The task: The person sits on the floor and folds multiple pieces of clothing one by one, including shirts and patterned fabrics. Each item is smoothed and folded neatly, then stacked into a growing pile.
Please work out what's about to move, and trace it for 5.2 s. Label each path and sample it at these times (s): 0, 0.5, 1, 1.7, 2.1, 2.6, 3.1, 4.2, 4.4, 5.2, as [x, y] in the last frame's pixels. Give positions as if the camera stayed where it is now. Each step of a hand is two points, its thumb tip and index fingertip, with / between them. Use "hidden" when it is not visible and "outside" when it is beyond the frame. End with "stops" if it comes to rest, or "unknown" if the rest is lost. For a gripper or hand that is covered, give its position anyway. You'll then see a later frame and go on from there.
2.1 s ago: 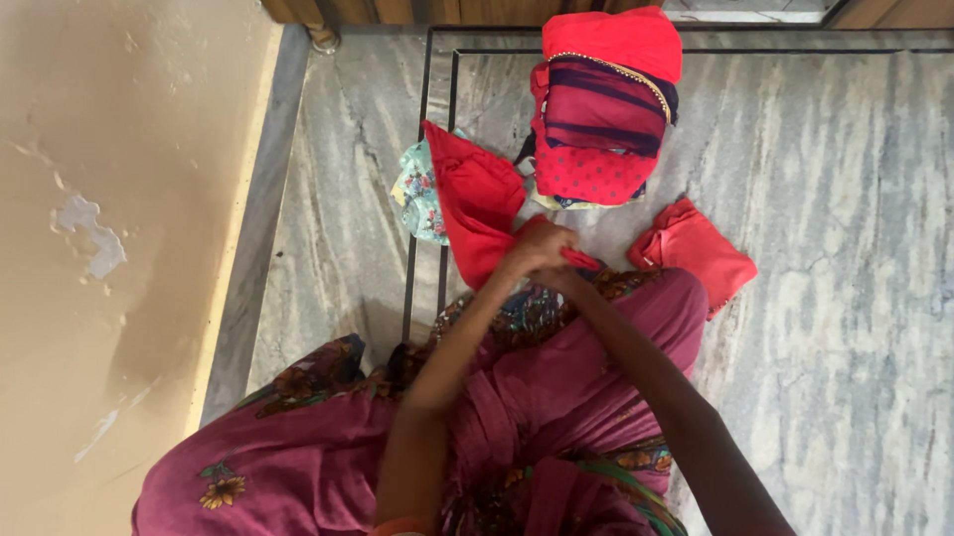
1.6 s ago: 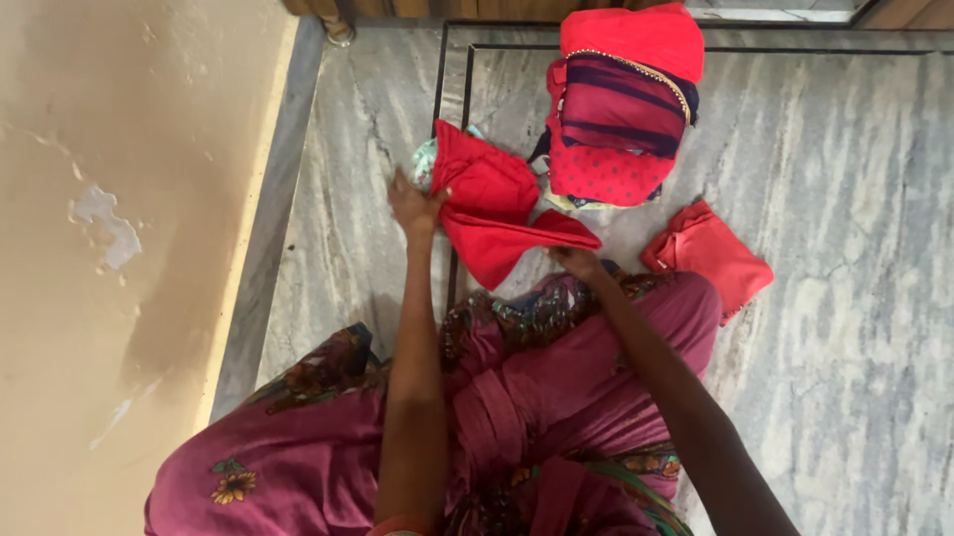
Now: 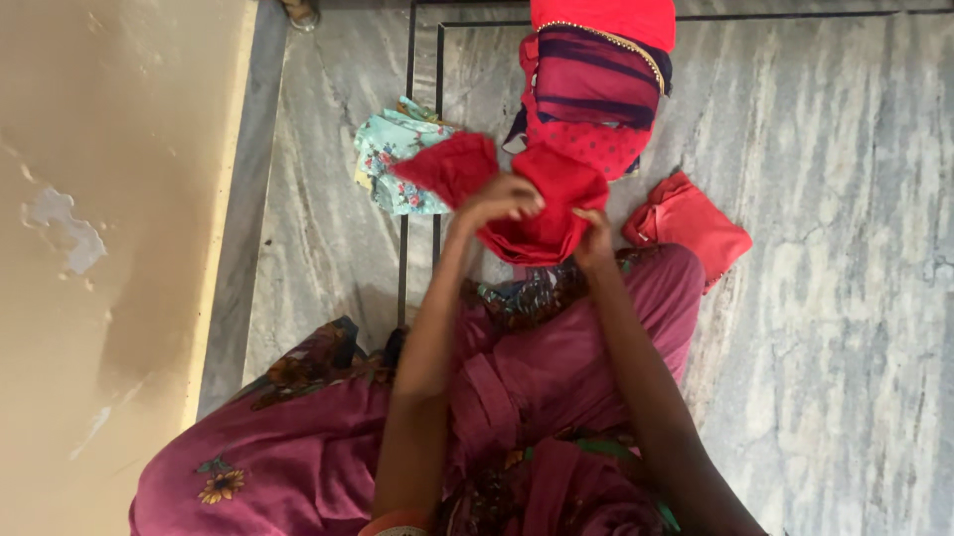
red garment: [522, 201] [542, 206] [539, 203] [533, 207] [447, 180] [439, 177] [444, 179] [446, 190] [445, 190] [473, 207]
left hand: [532, 205]/[538, 197] [477, 188]/[452, 166] [482, 210]/[461, 178] [463, 174]/[452, 152] [365, 140]/[333, 112] [497, 175]/[478, 143] [497, 206]/[488, 182] [392, 156]/[348, 144] [394, 166]/[350, 154] [504, 182]/[493, 162]
right hand: [581, 209]/[573, 198] [655, 205]/[657, 193] [636, 209]/[634, 195] [616, 216]/[626, 201] [537, 261]/[535, 253] [522, 229]/[522, 228] [517, 250]/[521, 259] [524, 242]/[534, 258] [527, 234]/[542, 260] [571, 200]/[558, 195]

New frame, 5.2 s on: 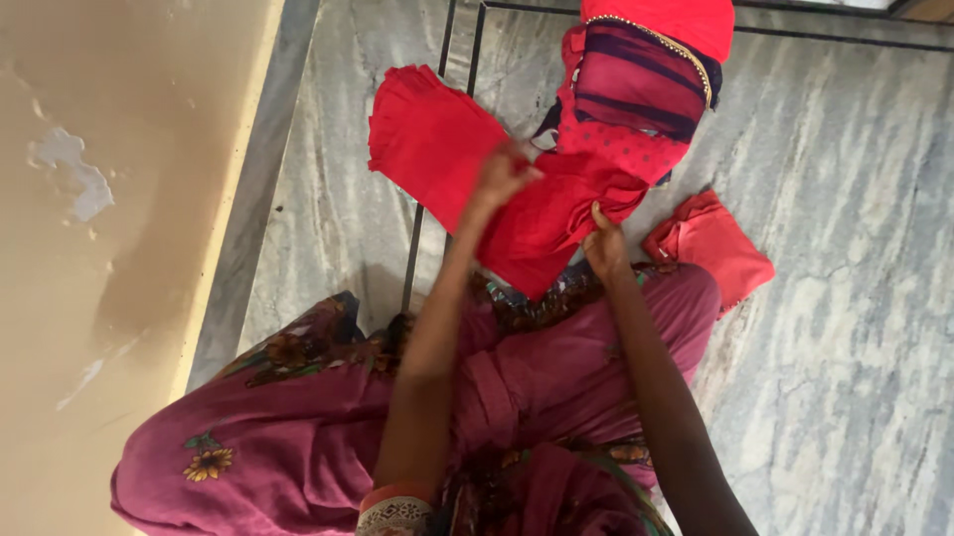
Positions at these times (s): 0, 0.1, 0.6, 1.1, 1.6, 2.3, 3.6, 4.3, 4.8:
red garment: [499, 201] [498, 194] [496, 194] [493, 186] [471, 171] [467, 187] [473, 178] [456, 158] [457, 157]
left hand: [535, 179]/[526, 157] [487, 168]/[471, 140] [475, 177]/[473, 166] [585, 253]/[596, 192] [535, 157]/[537, 142] [400, 130]/[401, 117] [528, 191]/[535, 190] [475, 204]/[477, 177] [469, 189]/[465, 177]
right hand: [601, 205]/[588, 199] [605, 203]/[593, 194] [613, 206]/[595, 191] [631, 216]/[587, 195] [611, 217]/[584, 186] [550, 242]/[573, 237] [561, 224]/[551, 227] [505, 213]/[502, 213] [501, 216]/[504, 220]

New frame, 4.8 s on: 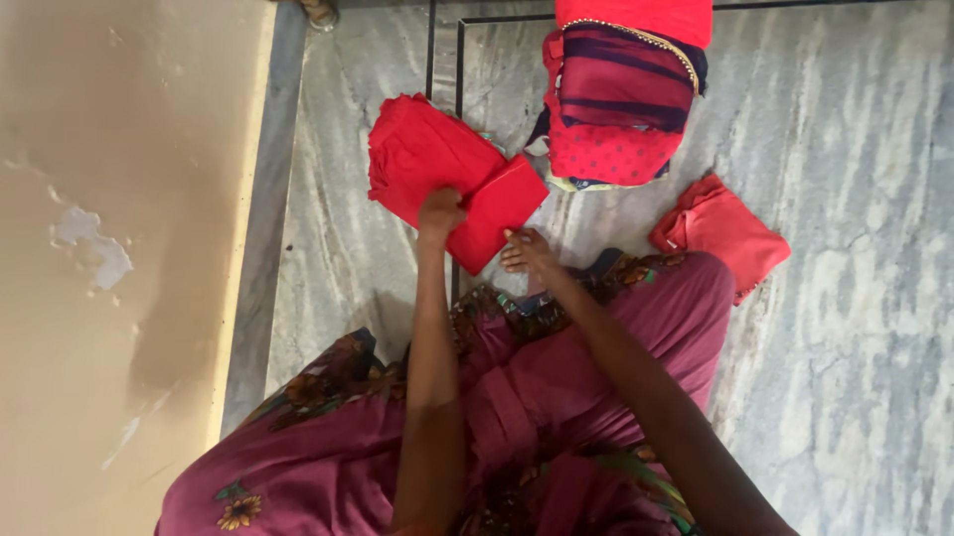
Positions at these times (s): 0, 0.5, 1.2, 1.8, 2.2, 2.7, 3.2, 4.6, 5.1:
red garment: [452, 176] [451, 171] [452, 180] [448, 181] [479, 185] [499, 200] [491, 215] [536, 229] [530, 229]
left hand: [467, 205]/[462, 194] [496, 188]/[493, 174] [405, 149]/[400, 143] [478, 158]/[462, 146] [446, 207]/[447, 227] [435, 198]/[468, 185] [413, 200]/[442, 179] [570, 242]/[557, 208] [520, 191]/[507, 179]
right hand: [501, 229]/[505, 232] [498, 229]/[498, 231] [503, 229]/[498, 223] [510, 220]/[508, 212] [547, 218]/[535, 199] [578, 231]/[563, 209] [562, 236]/[547, 226] [573, 214]/[552, 216] [541, 226]/[540, 216]

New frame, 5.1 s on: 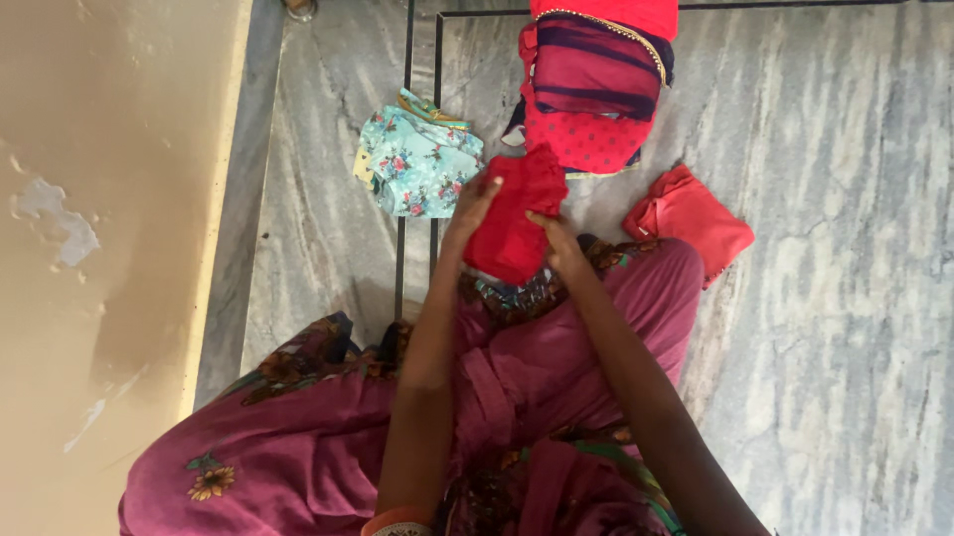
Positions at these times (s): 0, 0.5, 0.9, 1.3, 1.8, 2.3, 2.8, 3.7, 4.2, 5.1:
red garment: [516, 214] [516, 215] [521, 221] [520, 220] [521, 220] [520, 225] [514, 222] [500, 208] [490, 209] [487, 208]
left hand: [505, 176]/[493, 166] [506, 180]/[494, 167] [535, 216]/[521, 186] [542, 196]/[532, 170] [557, 242]/[560, 215] [490, 198]/[487, 192] [508, 206]/[475, 186] [436, 185]/[430, 161] [456, 204]/[420, 170] [445, 193]/[427, 170]
right hand: [526, 211]/[525, 202] [520, 219]/[524, 217] [532, 225]/[543, 221] [544, 213]/[539, 217] [496, 213]/[493, 200] [544, 200]/[568, 182] [564, 186]/[560, 189] [581, 186]/[593, 180] [494, 234]/[530, 187] [529, 203]/[531, 176]

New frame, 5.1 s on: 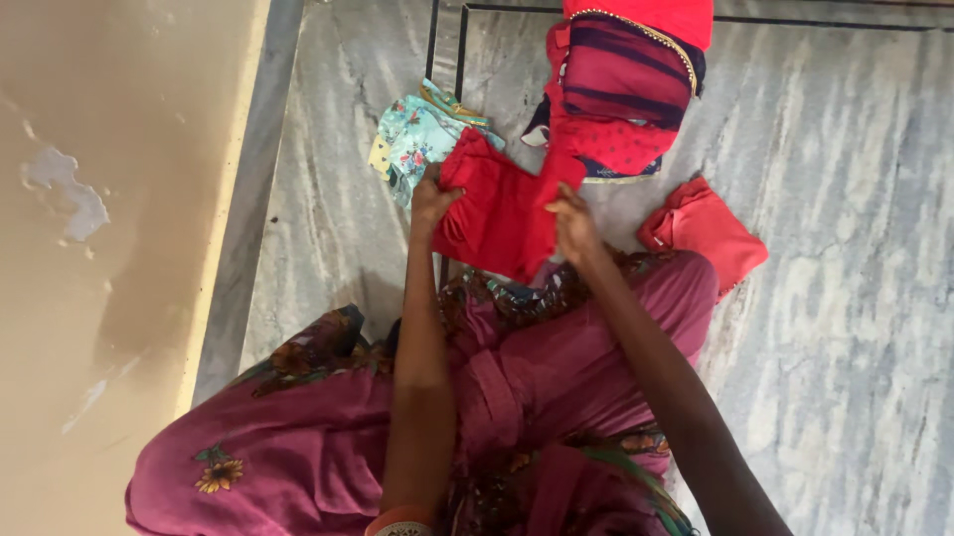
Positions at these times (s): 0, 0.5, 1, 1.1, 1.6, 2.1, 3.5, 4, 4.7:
red garment: [504, 208] [488, 196] [488, 202] [490, 204] [519, 224] [518, 222] [517, 225] [513, 229] [451, 165]
left hand: [463, 191]/[446, 167] [440, 160]/[444, 155] [461, 184]/[445, 166] [462, 183]/[444, 165] [487, 202]/[473, 191] [541, 208]/[527, 182] [487, 207]/[468, 178] [537, 213]/[520, 178] [428, 158]/[418, 151]
right hand: [547, 207]/[550, 180] [444, 197]/[464, 168] [520, 198]/[554, 185] [522, 204]/[548, 197] [559, 211]/[570, 205] [496, 237]/[502, 203] [537, 213]/[559, 188] [542, 220]/[549, 204] [460, 146]/[464, 107]

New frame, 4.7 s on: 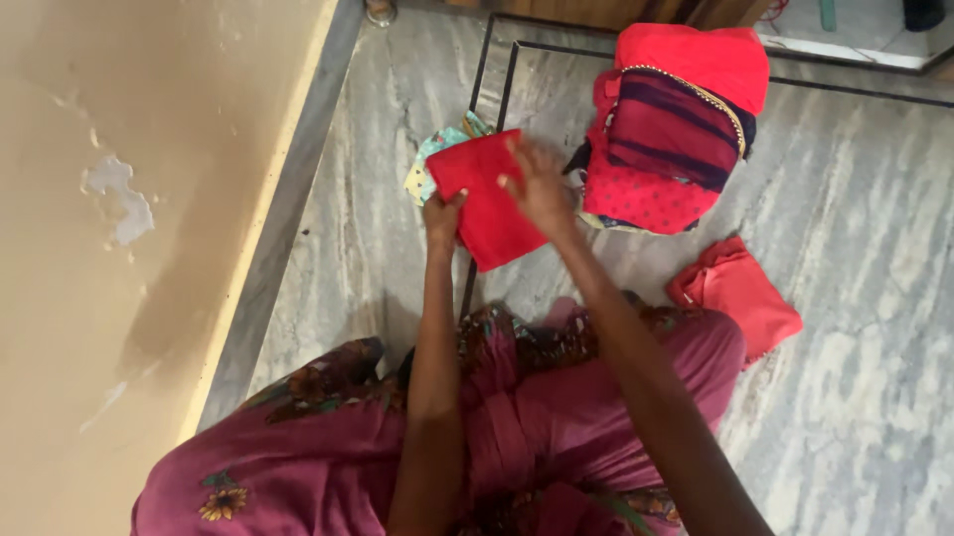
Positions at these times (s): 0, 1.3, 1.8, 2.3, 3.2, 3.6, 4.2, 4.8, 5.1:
red garment: [492, 199] [507, 232] [501, 227] [502, 226] stops
left hand: [469, 188]/[459, 180] [524, 234]/[507, 204] [504, 210]/[489, 180] [502, 199]/[477, 170] [639, 248]/[631, 241] [622, 208]/[617, 190] [621, 209]/[605, 206] [641, 259]/[633, 263] [645, 249]/[631, 239]
right hand: [502, 181]/[511, 144] [533, 250]/[563, 227] [503, 265]/[518, 230] [521, 249]/[542, 218] [555, 134]/[541, 135] [574, 138]/[545, 120] [557, 126]/[531, 125] [551, 157]/[526, 156] [537, 157]/[528, 160]

